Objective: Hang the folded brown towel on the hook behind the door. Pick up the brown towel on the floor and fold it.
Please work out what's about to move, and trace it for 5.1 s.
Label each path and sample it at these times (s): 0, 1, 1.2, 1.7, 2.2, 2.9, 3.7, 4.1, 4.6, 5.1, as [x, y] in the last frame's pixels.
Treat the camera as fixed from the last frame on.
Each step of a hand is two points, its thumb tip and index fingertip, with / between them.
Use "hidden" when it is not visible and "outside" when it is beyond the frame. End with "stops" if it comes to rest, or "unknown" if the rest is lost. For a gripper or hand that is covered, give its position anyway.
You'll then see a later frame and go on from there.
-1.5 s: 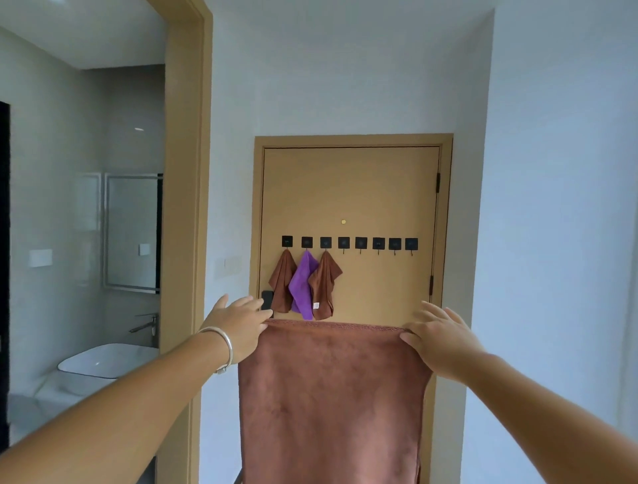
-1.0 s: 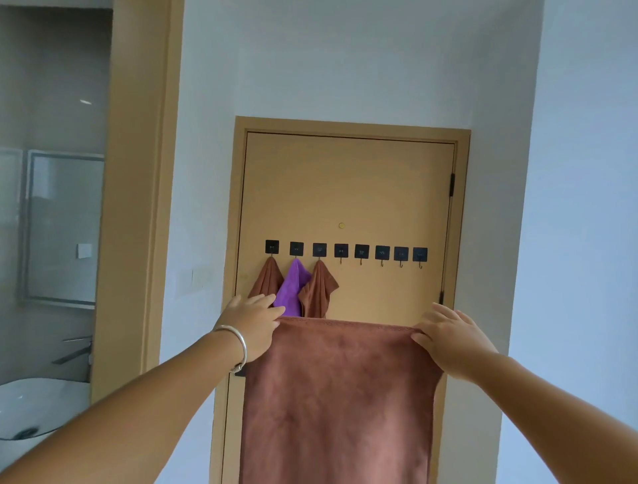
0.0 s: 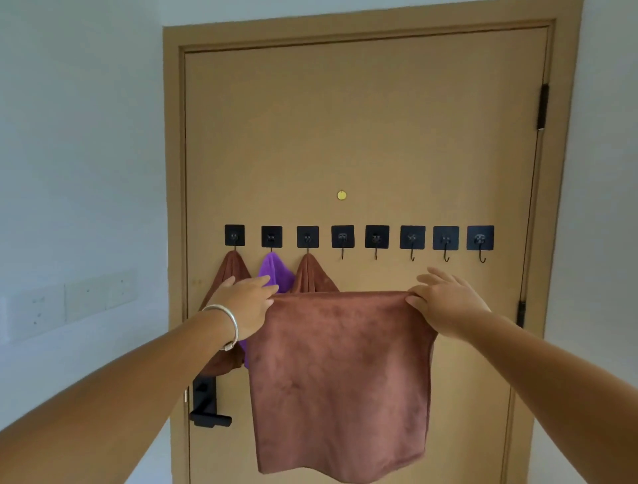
brown towel: [342, 381] [338, 299] [342, 296] [344, 309] [344, 300] [344, 300] hidden hidden hidden hidden
left hand: [267, 296]/[277, 280] [301, 252]/[322, 243] [310, 252]/[320, 249] [326, 304]/[330, 299] [359, 237]/[360, 226] [476, 254]/[480, 224] outside unknown
right hand: [408, 292]/[404, 290] [371, 248]/[357, 247] [365, 251]/[358, 250] [352, 282]/[347, 274] [382, 251]/[381, 250] [527, 264]/[539, 233] unknown

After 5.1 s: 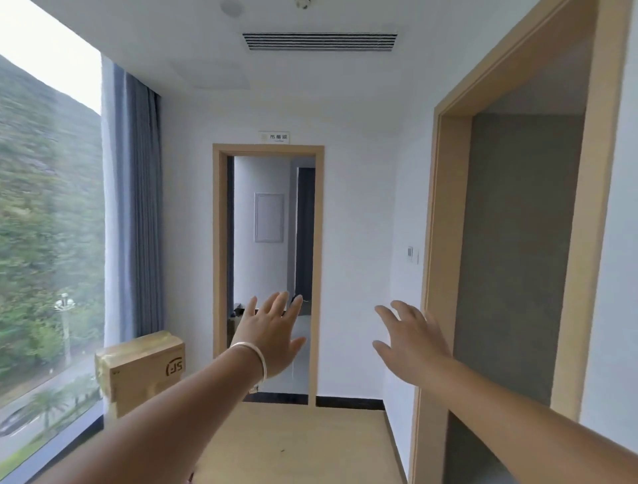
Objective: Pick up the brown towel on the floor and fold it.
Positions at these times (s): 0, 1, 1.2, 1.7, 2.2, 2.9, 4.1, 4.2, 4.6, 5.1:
left hand: [306, 334]/[299, 291] [320, 274]/[317, 255] [327, 270]/[324, 253] [326, 259]/[325, 246] [316, 257]/[314, 246] [275, 258]/[270, 249] [178, 340]/[163, 337] [181, 358]/[165, 359] [196, 431]/[181, 440] [196, 469]/[181, 481]
right hand: [374, 335]/[377, 302] [359, 280]/[361, 265] [362, 275]/[363, 262] [351, 262]/[352, 253] [338, 255]/[341, 246] [292, 254]/[290, 247] [191, 326]/[181, 324] [190, 343]/[178, 342] [193, 407]/[181, 412] [188, 456]/[174, 460]

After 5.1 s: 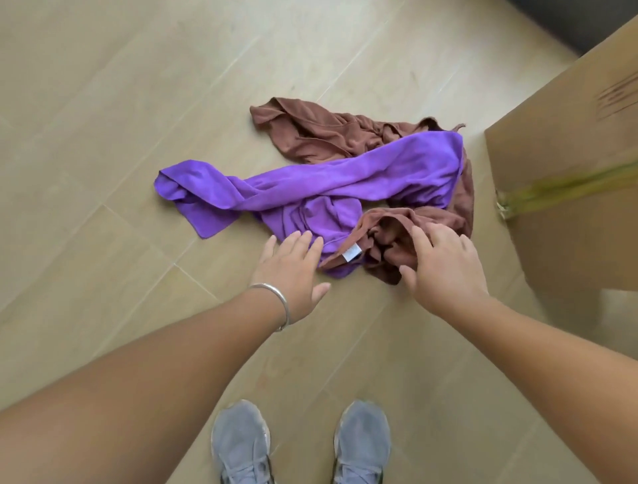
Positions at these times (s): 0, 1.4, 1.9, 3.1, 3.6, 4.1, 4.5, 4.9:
brown towel: [394, 239] outside outside outside outside outside outside outside

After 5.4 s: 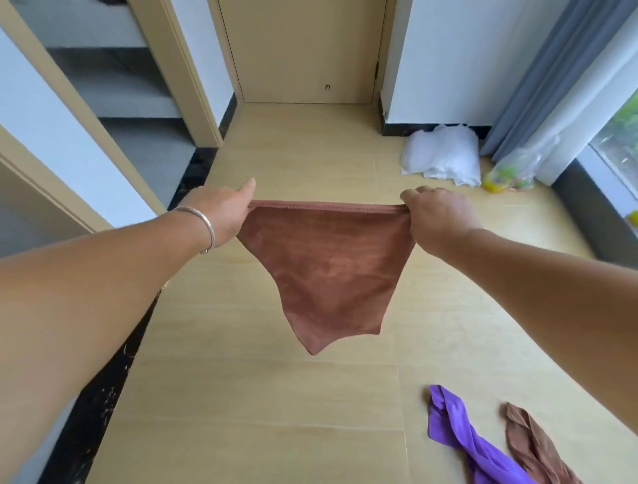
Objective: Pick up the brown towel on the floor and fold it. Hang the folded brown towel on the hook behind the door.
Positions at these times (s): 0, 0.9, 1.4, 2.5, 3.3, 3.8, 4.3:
brown towel: [331, 267] [339, 439] [345, 446] [349, 382] [344, 375] [320, 418] [285, 235]
left hand: [236, 201]/[254, 169] outside [309, 402]/[304, 404] [321, 419]/[325, 395] [302, 399]/[308, 378] [253, 380]/[256, 348] outside
right hand: [421, 206]/[409, 202] outside [400, 417]/[406, 423] [359, 426]/[359, 402] [379, 410]/[382, 393] [388, 391]/[386, 358] outside

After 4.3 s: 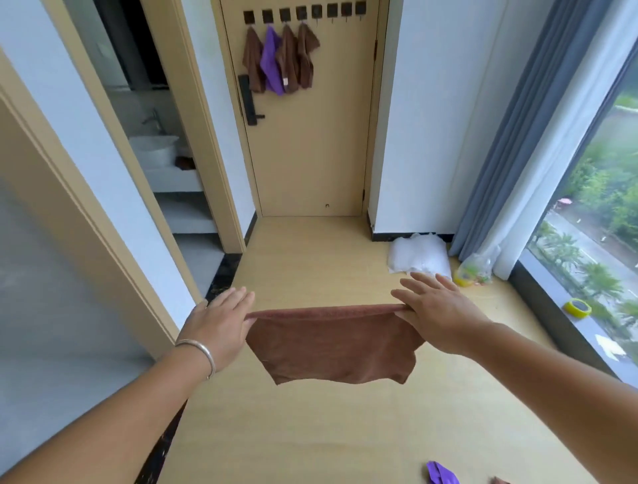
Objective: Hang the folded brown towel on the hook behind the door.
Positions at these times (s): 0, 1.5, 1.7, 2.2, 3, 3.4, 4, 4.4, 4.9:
brown towel: [334, 344] [372, 116] [353, 103] [326, 81] [345, 70] [326, 67] [313, 67] [320, 60] [320, 50]
left hand: [253, 313]/[253, 287] outside/[236, 10] [259, 4]/[254, 15] [268, 21]/[266, 12] [302, 36]/[301, 25] [291, 32]/[290, 23] [285, 40]/[287, 29] [295, 37]/[295, 28] [295, 28]/[300, 20]
right hand: [395, 305]/[389, 289] outside/[457, 11] [432, 6]/[428, 17] [379, 18]/[382, 25] [374, 28]/[372, 31] [353, 28]/[353, 29] [337, 37]/[337, 40] [339, 34]/[339, 34] [339, 22]/[338, 23]

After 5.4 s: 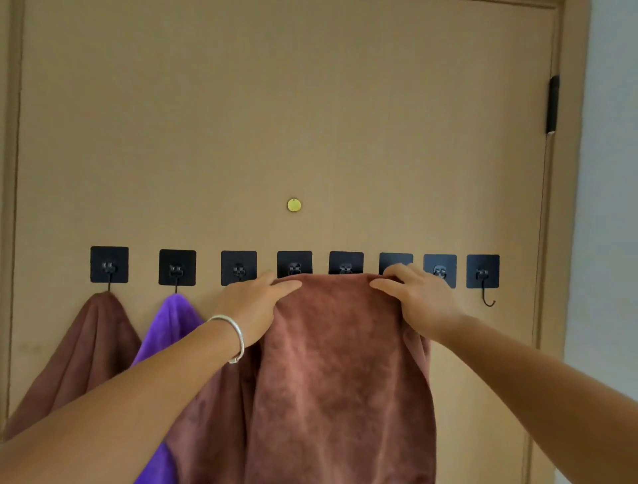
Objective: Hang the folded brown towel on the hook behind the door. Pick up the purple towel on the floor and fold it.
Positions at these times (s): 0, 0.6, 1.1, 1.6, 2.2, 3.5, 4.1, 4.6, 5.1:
brown towel: [342, 381] [342, 375] [362, 392] [361, 396] [356, 366] hidden hidden hidden hidden
left hand: [258, 296]/[298, 277] [301, 298]/[303, 304] [324, 373]/[333, 358] [341, 331]/[336, 333] [481, 349]/[482, 296] unknown
right hand: [397, 296]/[373, 282] [370, 312]/[359, 306] [378, 356]/[373, 342] [386, 367]/[372, 330] [525, 355]/[536, 312] unknown

